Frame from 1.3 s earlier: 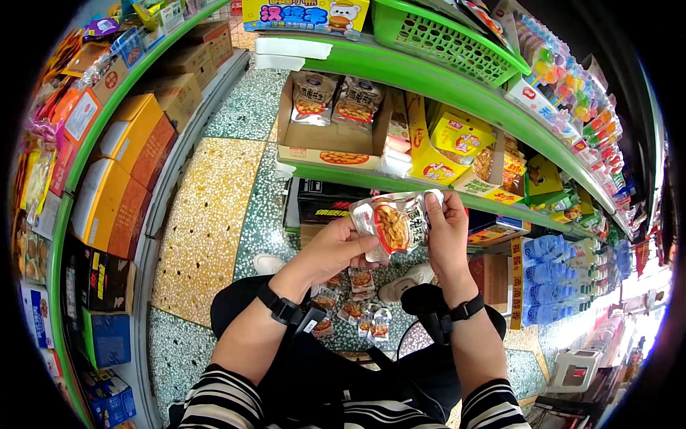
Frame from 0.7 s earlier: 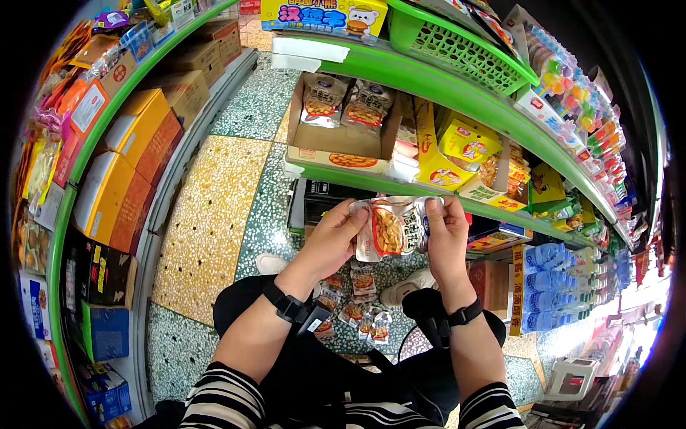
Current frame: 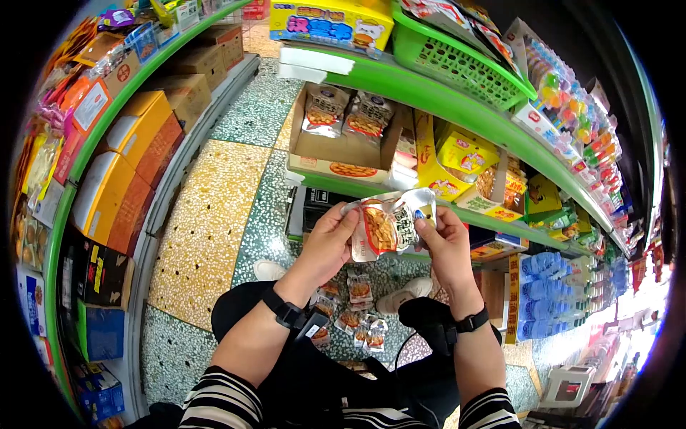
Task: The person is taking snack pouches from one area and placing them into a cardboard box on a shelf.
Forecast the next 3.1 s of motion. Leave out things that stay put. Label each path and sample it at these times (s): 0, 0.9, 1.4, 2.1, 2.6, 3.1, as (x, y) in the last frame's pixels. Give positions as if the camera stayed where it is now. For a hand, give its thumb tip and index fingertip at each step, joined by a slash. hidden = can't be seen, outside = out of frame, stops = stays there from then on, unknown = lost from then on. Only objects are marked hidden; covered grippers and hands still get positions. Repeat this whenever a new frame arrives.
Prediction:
silver and red snack pouch: (392, 224) (341, 123) (326, 121) (329, 114) (326, 114) (332, 119)
left hand: (353, 211)/(368, 206) (326, 193)/(340, 206) (327, 195)/(340, 209) (339, 201)/(351, 216) stops
right hand: (418, 223)/(419, 211) (362, 118)/(368, 94) (335, 110)/(344, 85) (338, 101)/(344, 89) (339, 105)/(337, 85) (345, 101)/(345, 87)

